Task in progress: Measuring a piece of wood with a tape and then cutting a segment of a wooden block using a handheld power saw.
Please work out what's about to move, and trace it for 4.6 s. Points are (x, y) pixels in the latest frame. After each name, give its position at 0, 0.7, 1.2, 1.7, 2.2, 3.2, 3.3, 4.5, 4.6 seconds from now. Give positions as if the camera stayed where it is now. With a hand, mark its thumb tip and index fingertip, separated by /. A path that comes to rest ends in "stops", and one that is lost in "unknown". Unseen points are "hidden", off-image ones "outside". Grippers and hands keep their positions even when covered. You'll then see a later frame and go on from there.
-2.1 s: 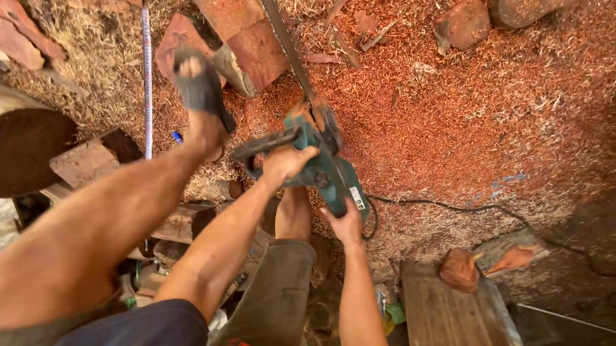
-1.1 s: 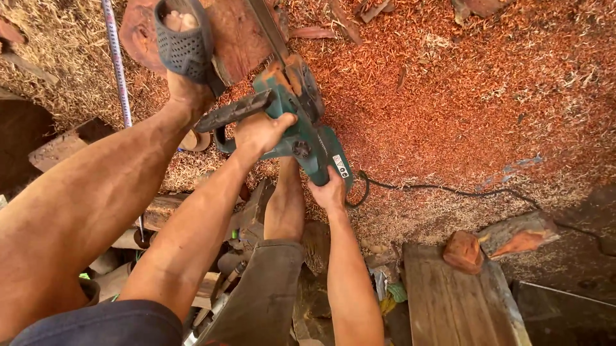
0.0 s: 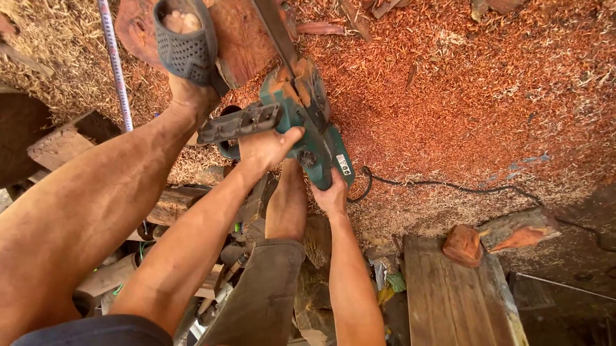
left hand: (301, 132)/(280, 123) (296, 122)/(271, 126) (296, 120)/(271, 125) (294, 116)/(271, 117) (294, 112)/(270, 119) (293, 113)/(270, 114) (294, 115)/(272, 119) (296, 122)/(273, 129) (296, 121)/(274, 126)

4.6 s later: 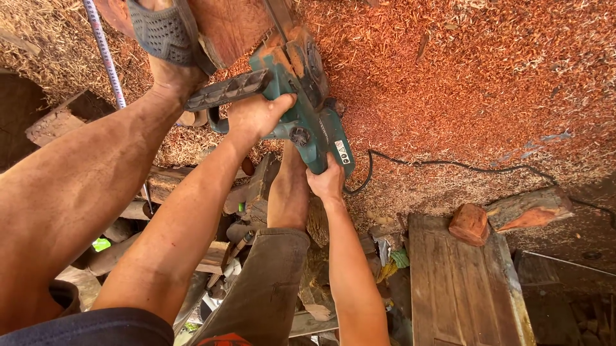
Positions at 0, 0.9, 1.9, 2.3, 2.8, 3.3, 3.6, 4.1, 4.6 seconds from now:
left hand: (293, 99)/(270, 104) (294, 96)/(269, 101) (296, 94)/(270, 103) (296, 95)/(273, 102) (295, 98)/(273, 108) (296, 99)/(276, 104) (297, 101)/(279, 110) stops

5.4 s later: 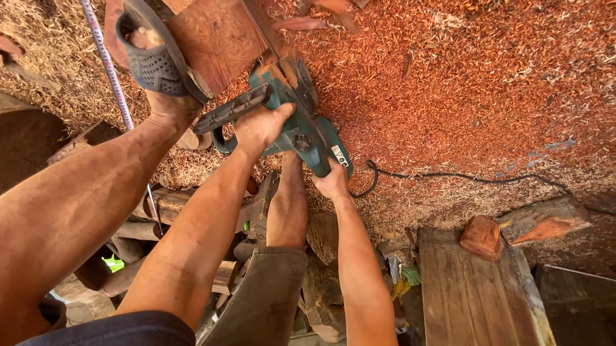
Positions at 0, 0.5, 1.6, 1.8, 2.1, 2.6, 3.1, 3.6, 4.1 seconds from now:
teal electric chainsaw: (286, 94) (285, 94) (354, 73) (354, 69) (346, 79) (339, 81) stops
thick reddish wood block: (218, 41) (218, 41) (218, 41) (218, 41) (218, 41) (130, 36) (102, 72) (146, 119) (155, 112)
left hand: (292, 108)/(273, 114) (291, 107)/(276, 121) (354, 106)/(333, 118) (300, 110)/(283, 63) (199, 95)/(173, 21) (137, 81)/outside (122, 103)/(86, 31) (170, 137)/(121, 93) (178, 132)/(146, 99)
right hand: (314, 176)/(318, 159) (317, 174)/(319, 159) (367, 146)/(383, 135) (364, 144)/(383, 132) (360, 166)/(386, 153) (275, 194)/(288, 172) (251, 171)/(252, 151) (238, 135)/(237, 111) (242, 136)/(239, 112)

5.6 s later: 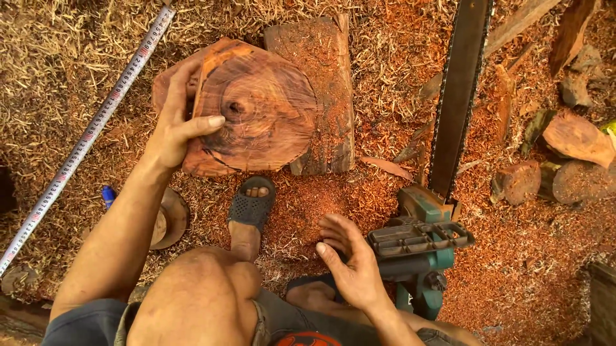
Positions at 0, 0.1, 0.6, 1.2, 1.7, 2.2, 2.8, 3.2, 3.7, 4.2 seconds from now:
thick reddish wood block: (252, 111) (256, 109) (314, 113) (286, 131) (309, 144) (303, 112) (279, 79) (286, 81) (307, 135) (301, 128)
left hand: (222, 126)/(196, 60) (226, 130)/(197, 58) (290, 172)/(266, 83) (296, 197)/(293, 147) (356, 232)/(395, 147) (340, 162)/(384, 94) (325, 80)/(328, 13) (327, 98)/(340, 30) (361, 194)/(409, 143) (428, 266)/(399, 228)
right hand: (321, 247)/(329, 216) (320, 248)/(329, 216) (328, 256)/(336, 224) (338, 302)/(341, 260) (333, 288)/(337, 249) (305, 292)/(311, 259) (293, 296)/(298, 261) (292, 295)/(299, 261) (326, 331)/(337, 286) outside/(310, 340)

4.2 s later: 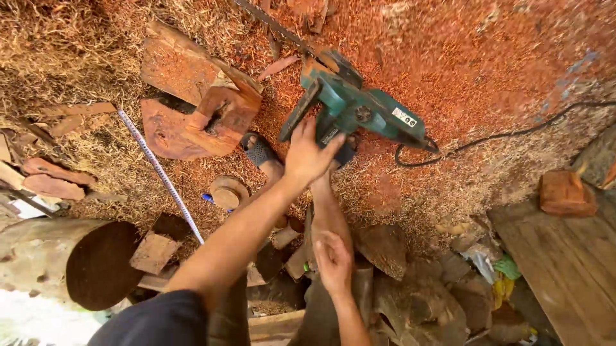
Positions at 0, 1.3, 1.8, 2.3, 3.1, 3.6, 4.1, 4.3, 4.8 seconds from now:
teal electric chainsaw: (332, 86) (301, 118) (296, 114) stops
left hand: (341, 138)/(316, 123) (332, 125)/(314, 148) (336, 122)/(321, 134) (336, 123)/(318, 138) (332, 128)/(311, 150) (325, 130)/(305, 159) (327, 125)/(313, 143) (324, 134)/(307, 156) (331, 129)/(308, 135)
right hand: (315, 243)/(318, 231) (351, 180)/(351, 169) (351, 177)/(351, 167) (352, 176)/(350, 166) (356, 173)/(354, 166) (356, 174)/(354, 164) (358, 176)/(358, 165) (356, 177)/(355, 167) (353, 174)/(353, 161)

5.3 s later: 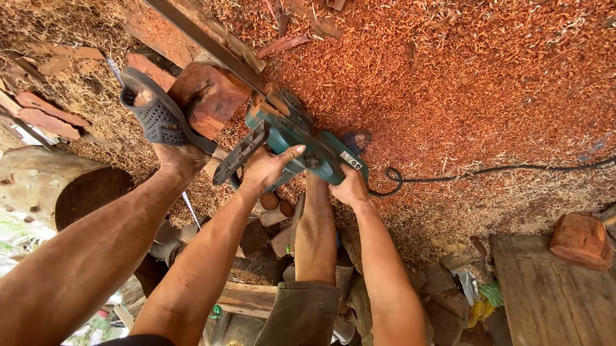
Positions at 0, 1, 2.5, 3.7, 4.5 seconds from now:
teal electric chainsaw: (279, 115) (276, 117) (310, 109) (332, 73) (332, 73)
thick reddish wood block: (209, 97) (209, 97) (209, 97) (185, 94) (108, 138)
left hand: (304, 151)/(284, 144) (302, 148)/(276, 137) (334, 146)/(306, 130) (178, 94)/(158, 34) (131, 149)/(85, 95)
right hand: (331, 184)/(336, 171) (331, 182)/(334, 172) (362, 176)/(368, 164) (337, 189)/(343, 170) (202, 131)/(210, 88)

